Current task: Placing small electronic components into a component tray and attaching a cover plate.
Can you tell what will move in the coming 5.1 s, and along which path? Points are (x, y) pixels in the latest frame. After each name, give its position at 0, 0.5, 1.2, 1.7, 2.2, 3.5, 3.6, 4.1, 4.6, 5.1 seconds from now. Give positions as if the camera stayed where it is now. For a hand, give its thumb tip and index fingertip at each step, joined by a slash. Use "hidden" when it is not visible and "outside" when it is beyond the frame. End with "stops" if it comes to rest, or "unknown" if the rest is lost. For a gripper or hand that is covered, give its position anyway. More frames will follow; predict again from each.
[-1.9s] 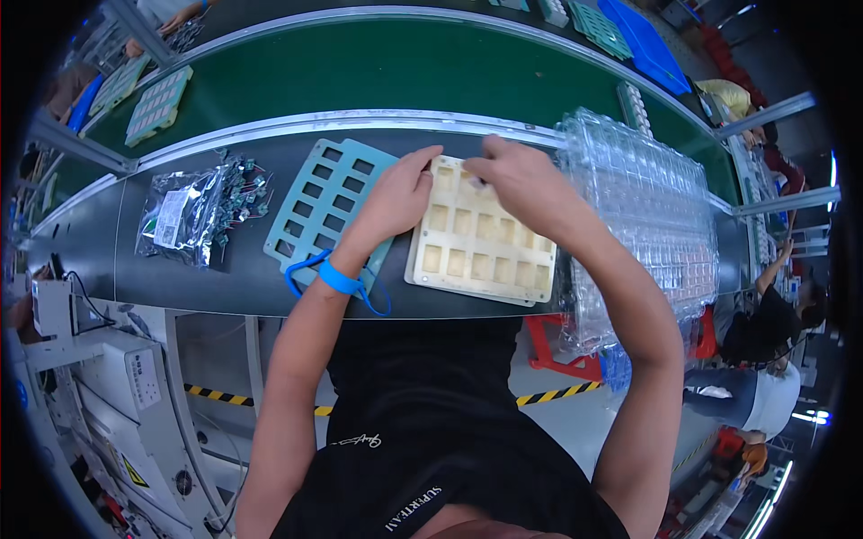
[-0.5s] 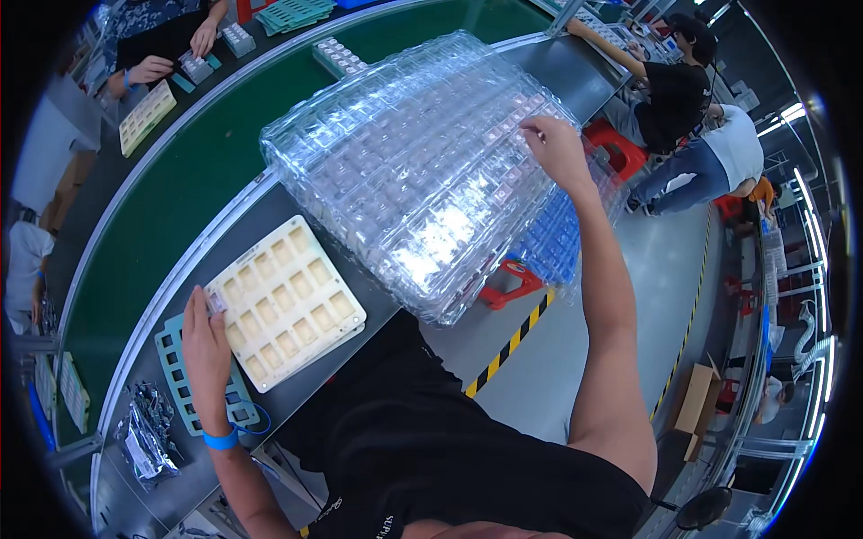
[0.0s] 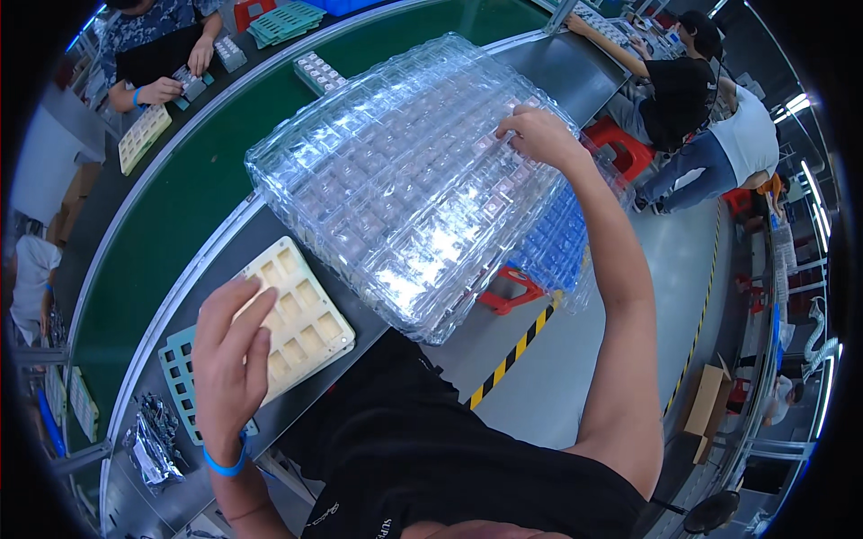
small lilac component: hidden (508, 130) (258, 271) (226, 313) (232, 310) (225, 310) stops
small lilac component: hidden hidden (278, 263) (244, 296) (246, 294) (239, 298) stops
left hand: (252, 328)/(262, 292) (284, 311)/(292, 286) (226, 323)/(222, 307) (238, 312)/(224, 291) (240, 308)/(226, 287) (216, 283)/(216, 273) (216, 282)/(217, 272) (209, 290)/(212, 279) (217, 284)/(219, 274) (220, 284)/(223, 275)
right hand: (518, 135)/(503, 132) (520, 130)/(507, 129) (285, 250)/(278, 251) (244, 286)/(236, 285) (251, 298)/(238, 285) (585, 326)/(575, 279) (653, 246)/(653, 206) (539, 145)/(530, 141) (548, 148)/(540, 144) (496, 128)/(489, 124)

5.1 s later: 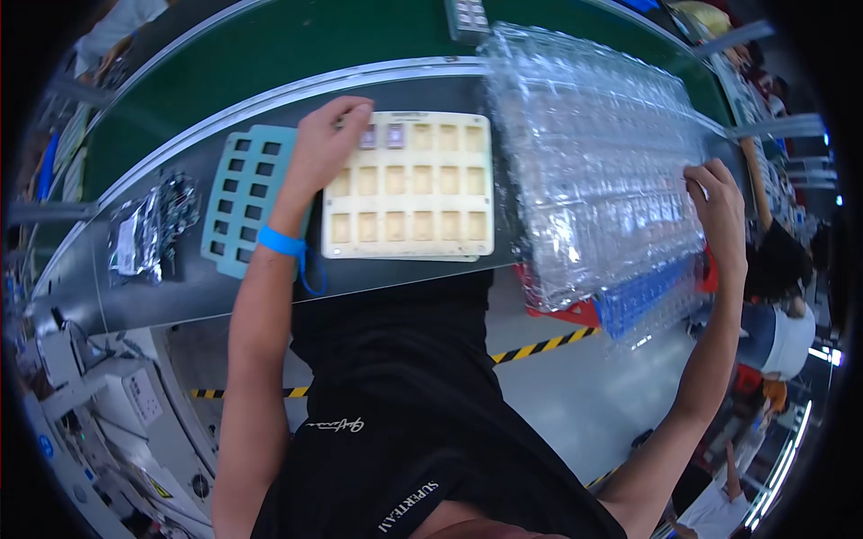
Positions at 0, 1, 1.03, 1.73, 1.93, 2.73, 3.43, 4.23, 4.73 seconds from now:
left hand: (364, 111)/(365, 106) (366, 109)/(368, 110) (365, 109)/(368, 109) (366, 142)/(367, 113) (348, 142)/(351, 113) (338, 144)/(346, 114) (337, 145)/(346, 114) (346, 145)/(351, 116) (346, 146)/(351, 116)
right hand: (688, 181)/(685, 173) (450, 143)/(432, 117) (450, 144)/(431, 119) (435, 141)/(433, 124) (422, 145)/(426, 132) (678, 220)/(675, 212) (662, 157)/(658, 154) (665, 167)/(664, 162) (664, 168)/(662, 163)

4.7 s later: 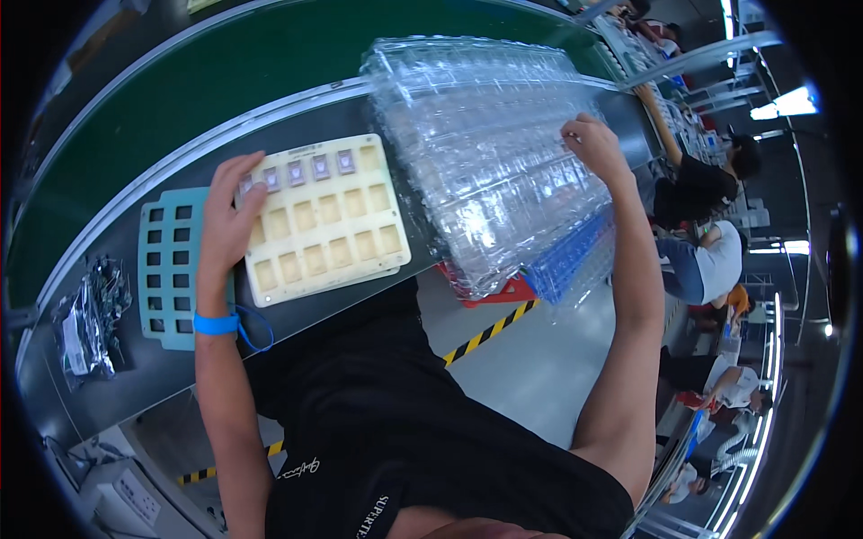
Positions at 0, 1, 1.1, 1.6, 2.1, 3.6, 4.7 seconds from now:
small lilac component: hidden (335, 150) (271, 205) (255, 237) (259, 226) stops
small lilac component: hidden (355, 164) (295, 208) (276, 224) (286, 215) stops
left hand: (260, 188)/(259, 157) (371, 478)/(362, 481) (374, 475)/(353, 481) (207, 282)/(221, 241) (267, 235)/(261, 200) (254, 235)/(256, 214) (243, 260)/(237, 239)
right hand: (569, 139)/(566, 135) (377, 145)/(366, 144) (313, 180)/(300, 185) (289, 203)/(272, 202) (295, 225)/(286, 196) (581, 155)/(574, 149) (385, 153)/(369, 138)

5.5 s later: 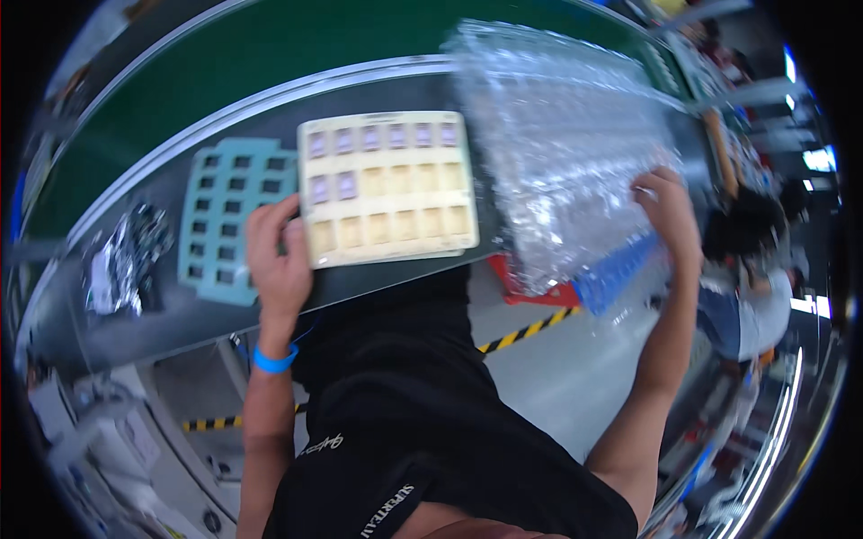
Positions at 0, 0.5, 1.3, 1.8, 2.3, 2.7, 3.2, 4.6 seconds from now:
small lilac component: hidden hidden hidden hidden hidden hidden (523, 95) (399, 179)
small lilac component: hidden hidden hidden hidden hidden hidden (539, 102) (423, 177)
left hand: (293, 220)/(293, 198) (312, 223)/(306, 194) (272, 229)/(271, 203) (262, 240)/(266, 214) (290, 223)/(291, 204) (305, 221)/(303, 205) (301, 219)/(303, 204) unknown
right hand: (640, 195)/(637, 188) (380, 173)/(371, 169) (678, 168)/(675, 163) (651, 152)/(646, 145) (660, 147)/(658, 141) (667, 153)/(664, 148) (554, 100)/(547, 92) (428, 189)/(415, 156)

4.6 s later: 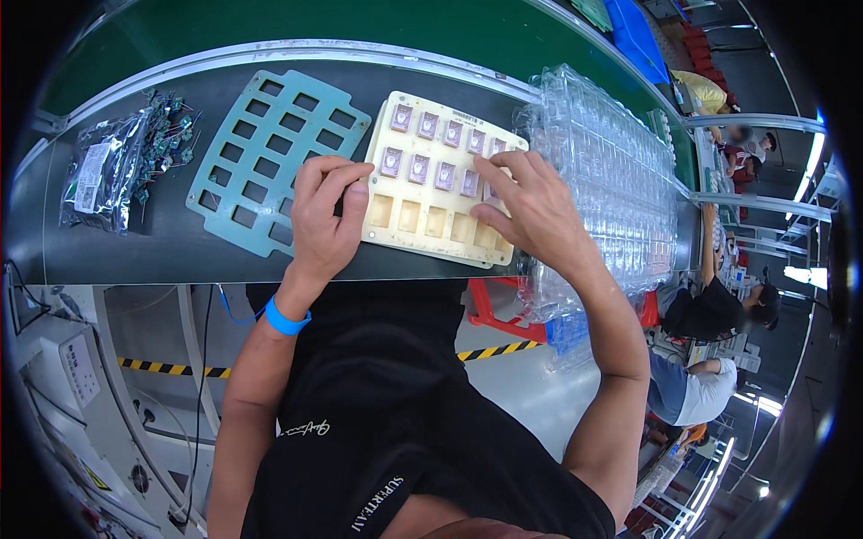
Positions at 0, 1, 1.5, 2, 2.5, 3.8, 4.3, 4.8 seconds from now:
small lilac component: hidden hidden (651, 223) (525, 185) (517, 199) stops
right hand: (486, 201)/(486, 168) (658, 219)/(658, 213) (653, 228)/(650, 224) (546, 190)/(535, 179) (523, 195)/(516, 183) (667, 240)/(668, 245) (680, 251)/(683, 253) (686, 230)/(687, 239)

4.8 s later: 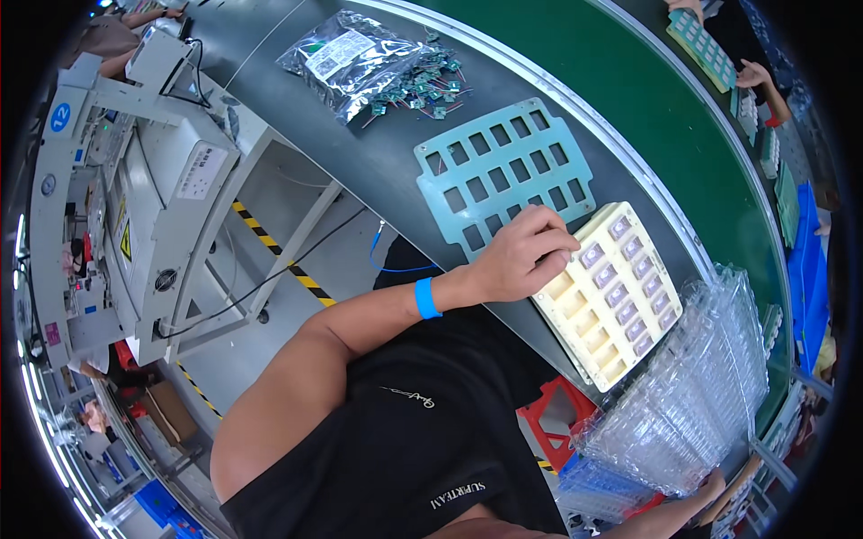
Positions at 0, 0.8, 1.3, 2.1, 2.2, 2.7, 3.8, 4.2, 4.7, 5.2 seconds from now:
small lilac component: hidden hidden hidden hidden hidden (616, 308) (560, 284) stops
small lilac component: hidden hidden hidden hidden hidden (617, 315) (575, 303) stops
left hand: (561, 252)/(572, 247) (556, 253)/(567, 243) (528, 222)/(542, 217) (526, 230)/(541, 225) (547, 237)/(562, 232) (552, 276)/(571, 258) (545, 293)/(571, 276) (546, 302)/(577, 277) (526, 268)/(555, 248) (528, 270)/(555, 249)
right hand: (730, 477)/(724, 485) (708, 486)/(706, 489) (726, 466)/(728, 468) (726, 454)/(729, 459) (745, 461)/(742, 475) (628, 316)/(633, 324) (567, 314)/(583, 286) (580, 344)/(603, 321) (686, 496)/(686, 496) (700, 470)/(700, 475)

